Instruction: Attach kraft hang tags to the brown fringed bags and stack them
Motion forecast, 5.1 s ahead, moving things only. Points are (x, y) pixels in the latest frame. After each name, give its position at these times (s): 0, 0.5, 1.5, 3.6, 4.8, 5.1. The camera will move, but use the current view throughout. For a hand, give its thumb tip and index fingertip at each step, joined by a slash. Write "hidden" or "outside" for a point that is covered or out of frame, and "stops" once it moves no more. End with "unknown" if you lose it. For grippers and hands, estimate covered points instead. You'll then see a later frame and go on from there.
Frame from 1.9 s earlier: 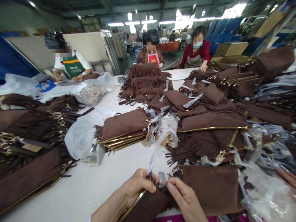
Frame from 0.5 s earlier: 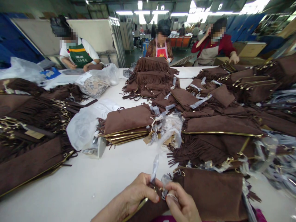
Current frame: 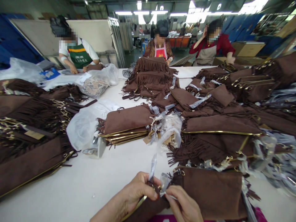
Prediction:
brown fringed bag with gold zipper: (149, 208) (148, 208) (149, 209) (148, 215) (147, 215) (138, 215)
left hand: (157, 201)/(163, 188) (156, 202)/(165, 187) (159, 205)/(164, 189) (161, 183)/(162, 188) (151, 171)/(153, 174) (158, 180)/(161, 182)
right hand: (169, 197)/(165, 195) (169, 192)/(167, 194) (166, 194)/(166, 197) (172, 198)/(169, 194) (163, 190)/(161, 197) (165, 187)/(162, 190)

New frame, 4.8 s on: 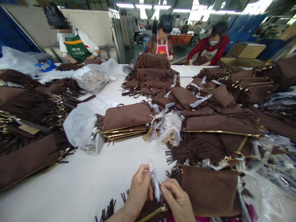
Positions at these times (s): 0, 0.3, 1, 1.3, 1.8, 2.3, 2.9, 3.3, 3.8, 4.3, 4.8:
brown fringed bag with gold zipper: (146, 212) (137, 212) (132, 207) (132, 207) (131, 208) (131, 205) (131, 205) (130, 206) (125, 204) (123, 206) (122, 206)
kraft hang tag: hidden hidden hidden hidden hidden hidden (181, 189) (166, 194) (172, 178) (161, 183) (163, 186)
left hand: (150, 168)/(152, 172) (158, 178)/(160, 180) (159, 183)/(162, 188) (158, 181)/(162, 185) (158, 185)/(161, 187) (162, 177)/(159, 180) (159, 172)/(160, 175) (155, 183)/(157, 175) (153, 174)/(154, 175) (154, 168)/(152, 169) (151, 167)/(149, 169)
right hand: (162, 187)/(159, 195) (164, 185)/(160, 188) (164, 180)/(160, 179) (163, 180)/(160, 178) (164, 180)/(161, 180) (166, 184)/(164, 182) (187, 189)/(173, 176) (176, 199)/(172, 175) (172, 185)/(167, 182) (166, 192)/(160, 192) (168, 192)/(160, 190)

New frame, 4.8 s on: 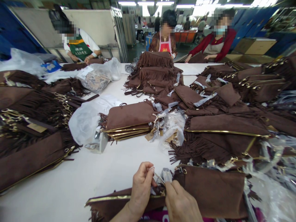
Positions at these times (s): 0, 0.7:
right hand: (172, 193)/(163, 190) (171, 184)/(164, 182)

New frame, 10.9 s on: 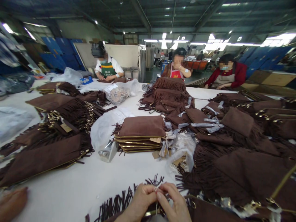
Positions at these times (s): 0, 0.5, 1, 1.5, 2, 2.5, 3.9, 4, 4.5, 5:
brown fringed bag with gold zipper: (134, 215) (121, 217) (119, 217) (121, 212) (124, 216) (123, 219) (119, 219) stops
left hand: (163, 193)/(164, 197) (153, 205)/(164, 197) (158, 190)/(157, 197) (156, 196)/(160, 179) (156, 210)/(159, 210) (153, 209)/(156, 209) (157, 198)/(155, 209) (158, 202)/(155, 208) (156, 194)/(152, 203) (158, 192)/(155, 203)
right hand: (160, 194)/(159, 195) (185, 194)/(179, 195) unknown

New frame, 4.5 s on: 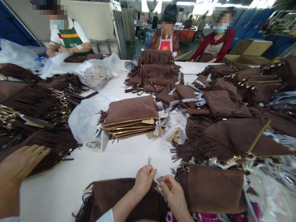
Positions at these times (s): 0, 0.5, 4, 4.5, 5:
brown fringed bag with gold zipper: (123, 199) (123, 198) (124, 191) (129, 179) (121, 119)
kraft hang tag: hidden hidden (145, 163) (136, 160) hidden
left hand: (155, 170)/(152, 177) (156, 168)/(154, 177) (142, 163)/(145, 164) (121, 188)/(118, 181) (96, 123)/(101, 117)
right hand: (158, 181)/(160, 184) (156, 177)/(158, 182) (163, 177)/(164, 174) unknown

